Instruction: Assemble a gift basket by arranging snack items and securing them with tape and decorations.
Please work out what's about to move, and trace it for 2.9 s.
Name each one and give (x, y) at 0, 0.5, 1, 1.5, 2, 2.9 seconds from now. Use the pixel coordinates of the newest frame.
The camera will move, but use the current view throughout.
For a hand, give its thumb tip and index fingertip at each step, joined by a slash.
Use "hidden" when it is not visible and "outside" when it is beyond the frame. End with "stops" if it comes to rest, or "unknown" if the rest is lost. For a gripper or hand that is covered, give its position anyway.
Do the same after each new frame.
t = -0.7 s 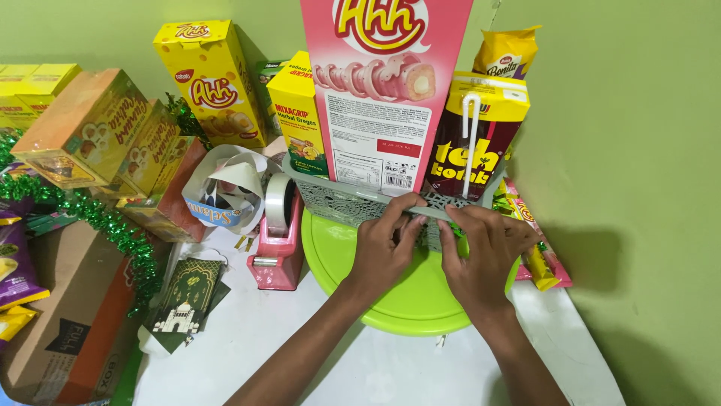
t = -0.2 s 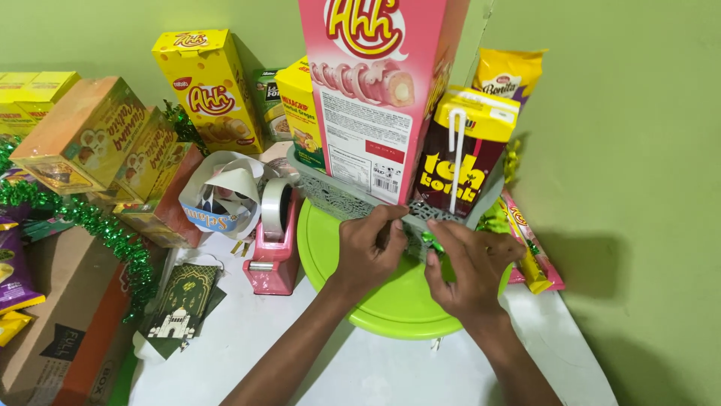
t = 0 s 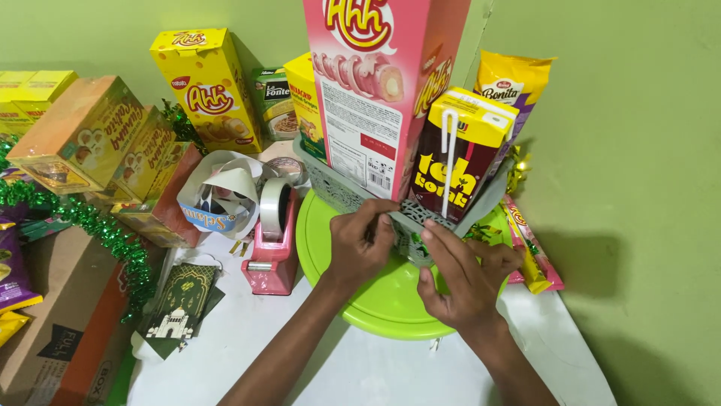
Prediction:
gray gift basket filled with snacks and trimmed with tinsel: (406, 180) (432, 184) (445, 192) (439, 195) (442, 187) (410, 157)
left hand: (387, 214)/(401, 210) (364, 187)/(371, 188) (381, 236)/(382, 237) (411, 268)/(410, 265) (385, 258)/(394, 255) (306, 185)/(314, 175)
right hand: (424, 271)/(422, 235) (641, 228)/(615, 218) (578, 209)/(571, 190) (524, 216)/(519, 203) (515, 216)/(511, 211) (451, 193)/(449, 190)

